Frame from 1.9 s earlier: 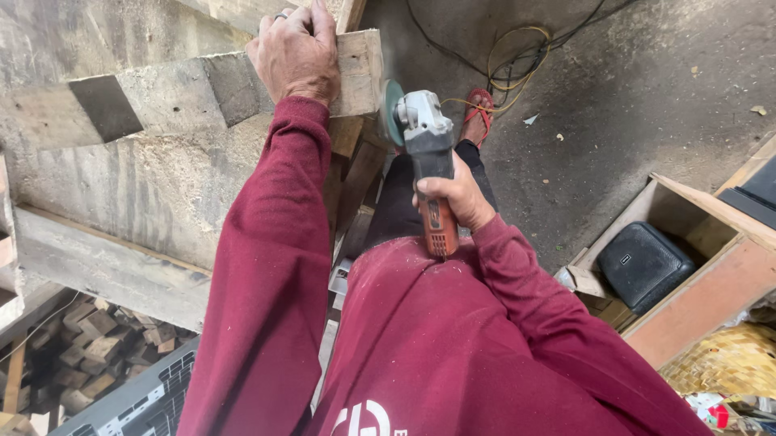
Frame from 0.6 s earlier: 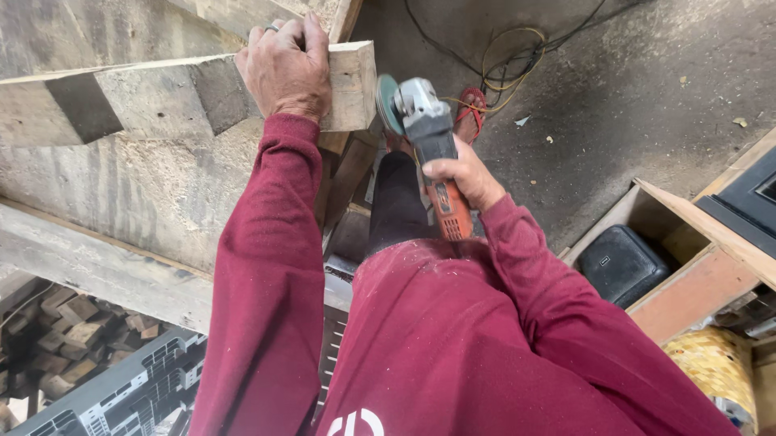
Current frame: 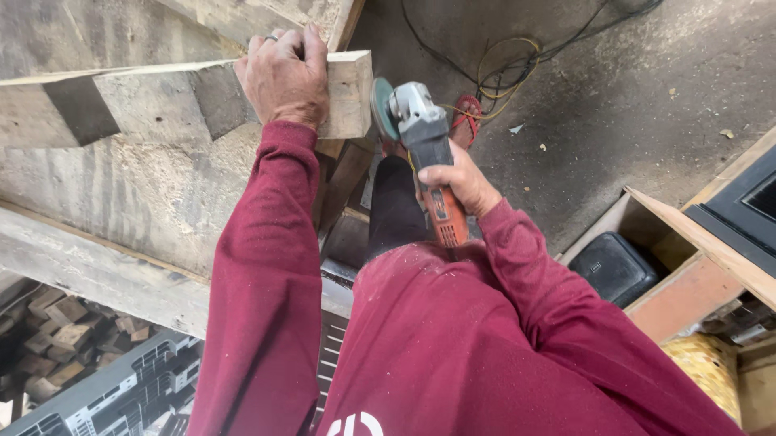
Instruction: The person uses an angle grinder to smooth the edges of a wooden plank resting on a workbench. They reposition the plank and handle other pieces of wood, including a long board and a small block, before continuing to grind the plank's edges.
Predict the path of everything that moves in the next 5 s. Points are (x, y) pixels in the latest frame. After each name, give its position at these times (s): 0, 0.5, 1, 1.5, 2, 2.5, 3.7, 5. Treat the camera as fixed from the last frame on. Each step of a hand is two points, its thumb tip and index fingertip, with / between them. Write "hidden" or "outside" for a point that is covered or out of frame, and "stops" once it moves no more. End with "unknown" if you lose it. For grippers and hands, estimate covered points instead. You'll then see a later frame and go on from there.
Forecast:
orange and black angle grinder: (430, 155) (429, 153) (428, 142) (425, 144) (429, 146) (425, 141) (424, 178) (427, 159)
right hand: (426, 170)/(421, 150) (422, 169)/(418, 142) (420, 158)/(417, 133) (418, 170)/(413, 138) (417, 165)/(416, 136) (415, 162)/(412, 130) (415, 197)/(413, 165) (418, 177)/(415, 151)

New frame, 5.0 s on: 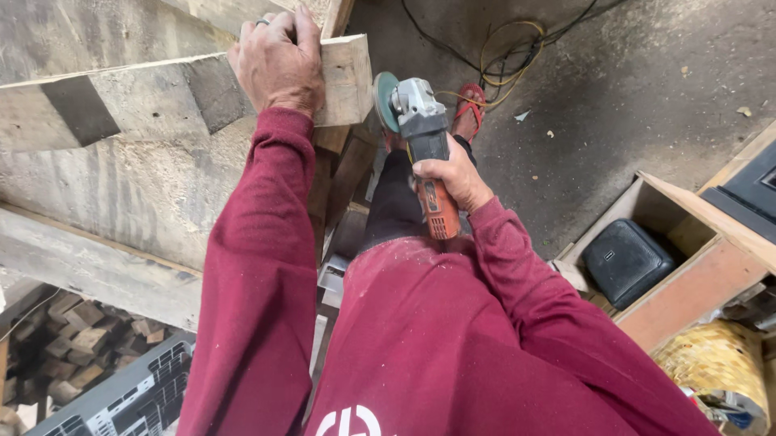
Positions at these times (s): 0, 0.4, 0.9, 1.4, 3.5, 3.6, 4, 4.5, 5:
orange and black angle grinder: (429, 150) (426, 146) (427, 157) (425, 123) (447, 173) (462, 167) (475, 105) outside outside
right hand: (419, 169)/(417, 143) (416, 167)/(416, 143) (417, 177)/(412, 144) (415, 149)/(413, 119) (437, 194)/(435, 172) (448, 189)/(446, 166) (445, 163)/(437, 136) outside outside

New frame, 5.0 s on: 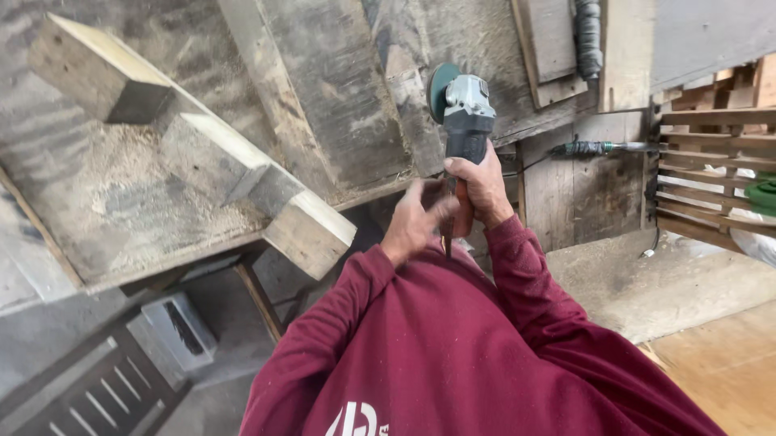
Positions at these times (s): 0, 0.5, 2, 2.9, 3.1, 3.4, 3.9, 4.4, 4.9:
orange and black angle grinder: (464, 148) (434, 142) (449, 127) (484, 85) (485, 87) (485, 87) (485, 87) (485, 87) hidden
pale gray plank with three blocks: (206, 151) (206, 151) (206, 151) (206, 151) (220, 152) (210, 172) (210, 196) (159, 224) (197, 233)
left hand: (453, 204)/(440, 182) (447, 135)/(449, 138) (464, 125)/(463, 120) (331, 136)/(290, 127) (248, 140)/(159, 153) (206, 192)/(150, 195) (205, 252)/(217, 256) (177, 268)/(200, 260) (221, 287)/(250, 278)
right hand: (451, 161)/(461, 139) (417, 162)/(433, 137) (434, 142)/(449, 110) (465, 108)/(491, 67) (388, 176)/(379, 155) (311, 238)/(313, 208) (267, 263)/(274, 235) (241, 302)/(209, 283) (178, 242)/(164, 236)

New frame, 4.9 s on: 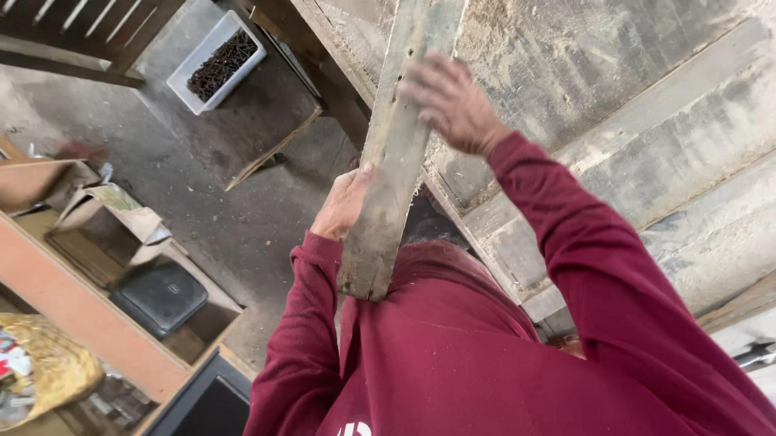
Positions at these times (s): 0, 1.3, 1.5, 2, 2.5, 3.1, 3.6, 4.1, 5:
pale gray plank with three blocks: (406, 109) (146, 218) (104, 269) (32, 235) outside outside outside outside outside
left hand: (368, 166)/(377, 184) (141, 312)/(156, 308) (92, 346)/(108, 342) (20, 316)/(38, 313) outside outside outside outside outside
right hand: (423, 120)/(404, 83) (137, 236)/(137, 212) (90, 268)/(92, 252) (23, 210)/(47, 214) outside outside outside outside outside

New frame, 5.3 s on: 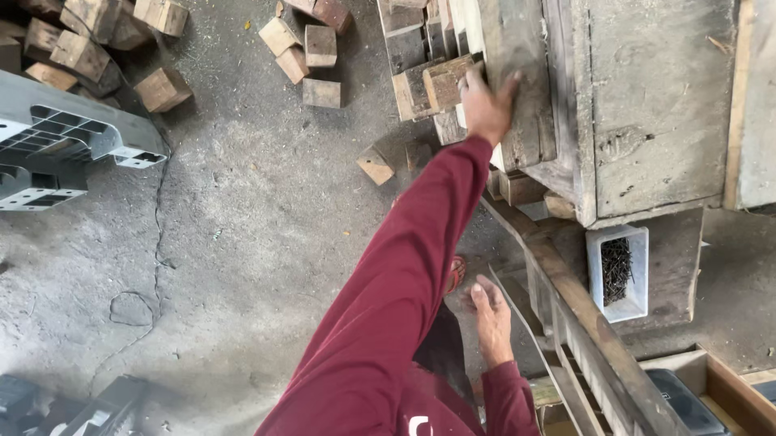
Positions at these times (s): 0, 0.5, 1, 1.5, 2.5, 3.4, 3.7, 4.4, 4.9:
pale gray plank with three blocks: (515, 55) (522, 147) hidden hidden hidden hidden hidden hidden hidden
reddish-brown plank with blocks: (524, 188) (524, 188) (524, 188) (524, 188) (524, 188) (524, 188) (524, 188) (588, 193) (635, 210)
left hand: (516, 76)/(480, 66) (430, 295)/(428, 283) (464, 371)/(459, 365) outside outside outside outside (675, 127)/(649, 127) (720, 156)/(683, 154)
right hand: (477, 287)/(477, 276) (429, 287)/(429, 273) (487, 357)/(488, 336) outside/(535, 431) outside outside outside outside outside

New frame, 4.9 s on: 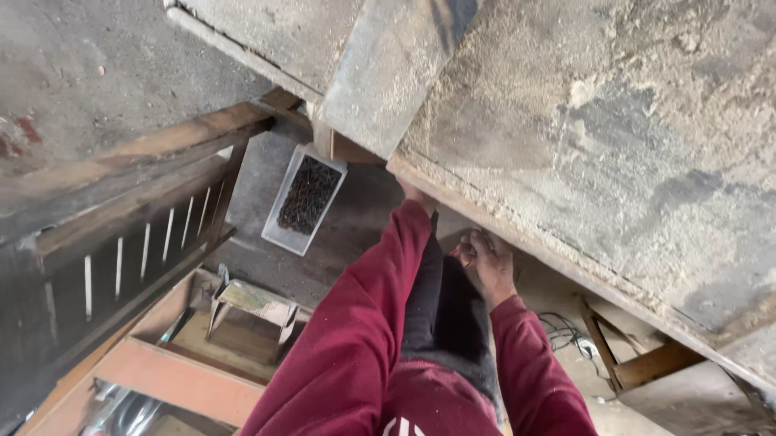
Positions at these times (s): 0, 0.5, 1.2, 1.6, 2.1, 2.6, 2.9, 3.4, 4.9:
reddish-brown plank with blocks: (349, 148) (401, 283) outside outside outside outside outside hidden hidden
brown plank with pale end block: hidden hidden hidden hidden hidden hidden hidden (369, 131) (427, 203)
left hand: (445, 162)/(429, 140) (438, 317)/(422, 292) outside outside outside outside outside (428, 229)/(414, 209) (478, 227)/(479, 220)
right hand: (474, 234)/(470, 228) (495, 336)/(519, 296) outside outside outside outside outside (435, 230)/(435, 215) (495, 18)/(479, 11)

